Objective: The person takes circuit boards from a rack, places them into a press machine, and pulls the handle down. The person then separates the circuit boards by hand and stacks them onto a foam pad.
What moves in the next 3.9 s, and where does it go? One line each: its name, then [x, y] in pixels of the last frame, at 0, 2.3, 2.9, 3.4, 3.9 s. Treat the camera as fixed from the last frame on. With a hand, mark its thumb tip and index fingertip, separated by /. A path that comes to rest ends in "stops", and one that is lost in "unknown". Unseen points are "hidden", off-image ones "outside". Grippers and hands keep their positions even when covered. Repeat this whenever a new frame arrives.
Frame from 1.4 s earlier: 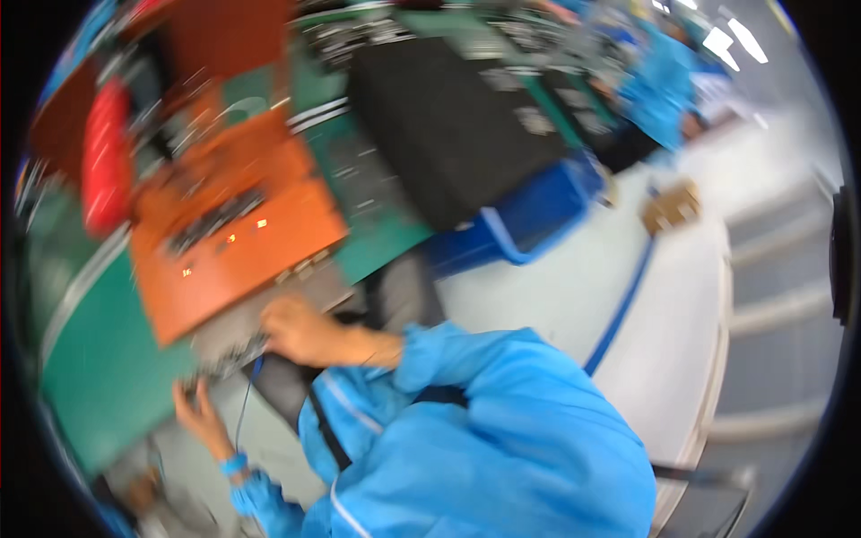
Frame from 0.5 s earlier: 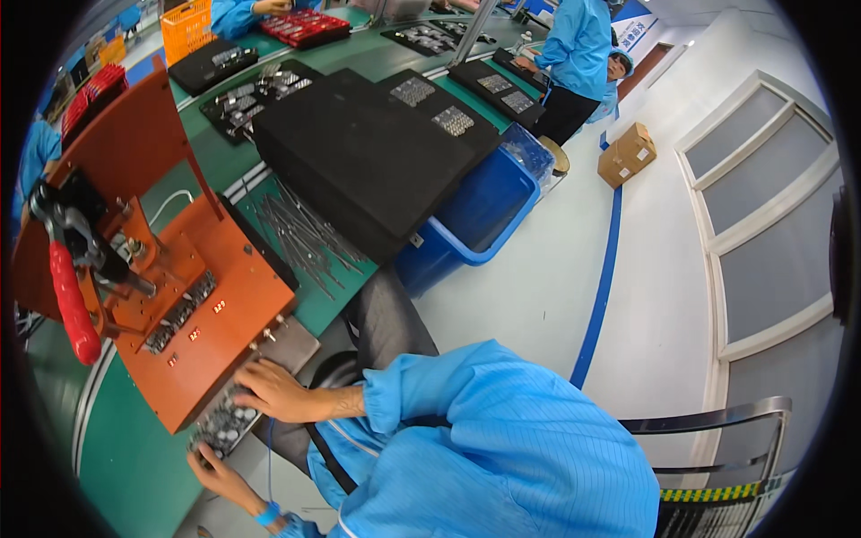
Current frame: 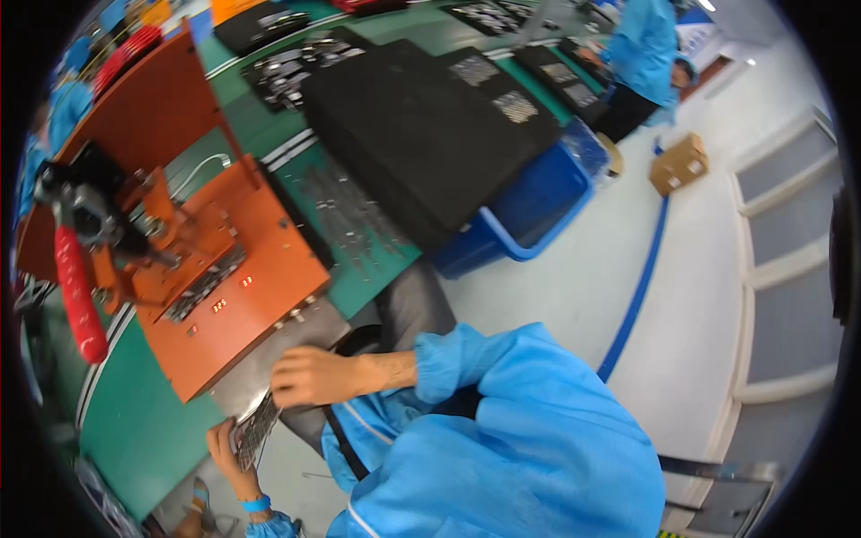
narrow circuit board panel: [254, 429] hidden hidden [375, 73] [375, 73]
narrow circuit board panel: hidden hidden [451, 527] outside [228, 503]
narrow circuit board panel: hidden hidden outside [226, 513] [256, 456]
left hand: [238, 436]/[233, 423] [308, 425]/[306, 418] [449, 516]/[439, 518] [323, 518]/[314, 525] [221, 509]/[197, 476]
right hand: [292, 404]/[287, 398] outside [413, 516]/[429, 530] [241, 484]/[217, 464] [279, 456]/[259, 423]

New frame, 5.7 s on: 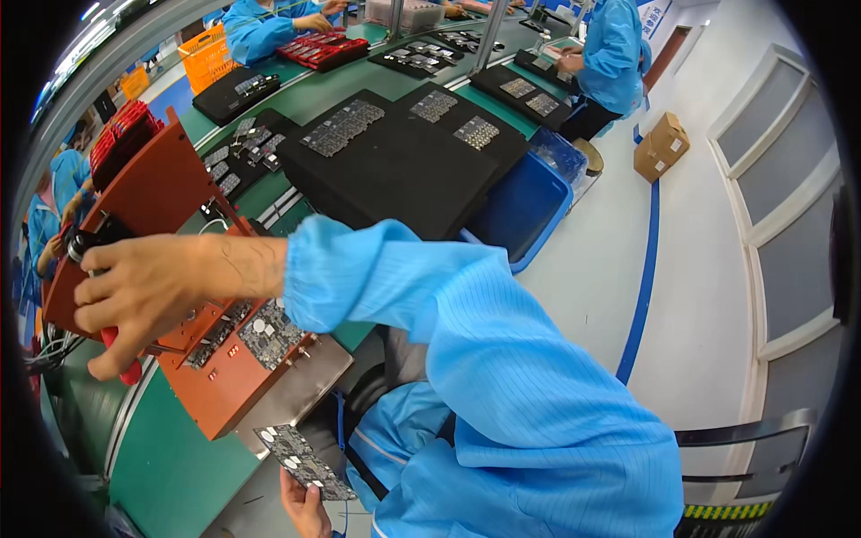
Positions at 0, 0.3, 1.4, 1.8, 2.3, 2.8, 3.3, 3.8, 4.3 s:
narrow circuit board panel: [218, 335] [218, 335] [218, 335] [201, 335] [264, 440] [282, 436] [283, 433] [291, 435] [282, 437]
narrow circuit board panel: [305, 461] [297, 449] [282, 360] [302, 287] [206, 329] [206, 330] [209, 327] [210, 332] [217, 332]
left hand: [315, 485]/[289, 460] [296, 472]/[268, 450] [182, 370]/[188, 364] [195, 369]/[190, 359] [280, 481]/[271, 473] [296, 478]/[285, 470] [296, 475]/[284, 466] [301, 476]/[291, 468] [286, 478]/[284, 468]

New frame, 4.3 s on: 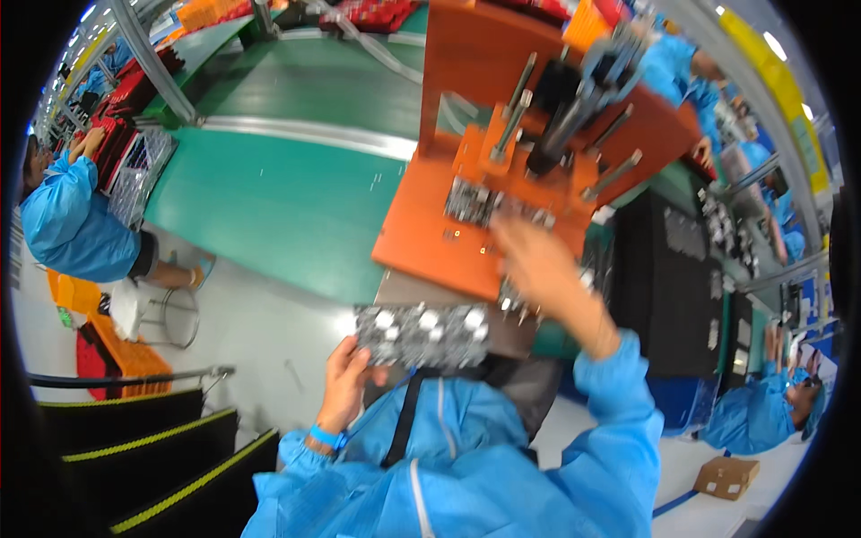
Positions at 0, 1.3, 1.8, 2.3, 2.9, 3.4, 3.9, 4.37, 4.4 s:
narrow circuit board panel: [421, 335] [386, 328] [409, 316] [393, 325] [388, 307] [569, 331] [685, 300] [685, 310] [685, 310]
black foam pad: [673, 285] [673, 285] [673, 285] [673, 285] [673, 285] [673, 285] [673, 285] [680, 301] [683, 303]
left hand: [365, 350]/[371, 341] [373, 317]/[361, 290] [367, 303]/[359, 285] [344, 318]/[344, 303] [354, 294]/[343, 280] [330, 311]/[334, 309] [551, 372]/[552, 367] [635, 375]/[650, 326] [636, 372]/[650, 325]
right hand: [505, 268]/[499, 228] [408, 340]/[417, 324] [443, 331]/[455, 318] [433, 342]/[445, 338] [433, 327]/[450, 317] [555, 374]/[563, 354] [702, 320]/[706, 300] [693, 347]/[701, 345] [697, 346]/[703, 343]

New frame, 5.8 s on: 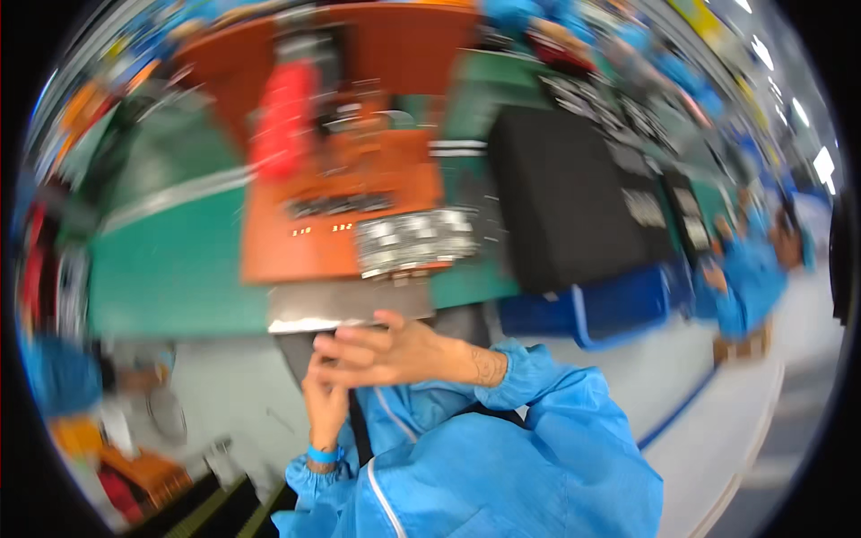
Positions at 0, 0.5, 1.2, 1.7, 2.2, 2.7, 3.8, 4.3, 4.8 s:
red press handle: [282, 121] [282, 121] [282, 121] [282, 121] [282, 121] [282, 121] outside stops
narrow circuit board panel: [342, 204] [342, 204] [342, 204] [342, 204] [342, 204] [342, 204] [342, 204] [353, 184] [303, 237]
large square circuit board panel: hidden hidden outside [264, 444] [237, 326] [592, 177] [608, 223] stops
left hand: [346, 363]/[341, 348] [314, 370]/[310, 365] [389, 536]/[374, 525] [296, 470]/[279, 468] [214, 371]/[194, 351] [421, 359]/[426, 328] [341, 297]/[344, 284] [316, 188]/[315, 182] [273, 271]/[265, 255]
right hand: [358, 352]/[336, 343] outside [363, 521]/[357, 532] [310, 433]/[277, 444] [338, 319]/[351, 257] [628, 172]/[632, 157] outside [421, 271]/[406, 228] [432, 278]/[411, 239]

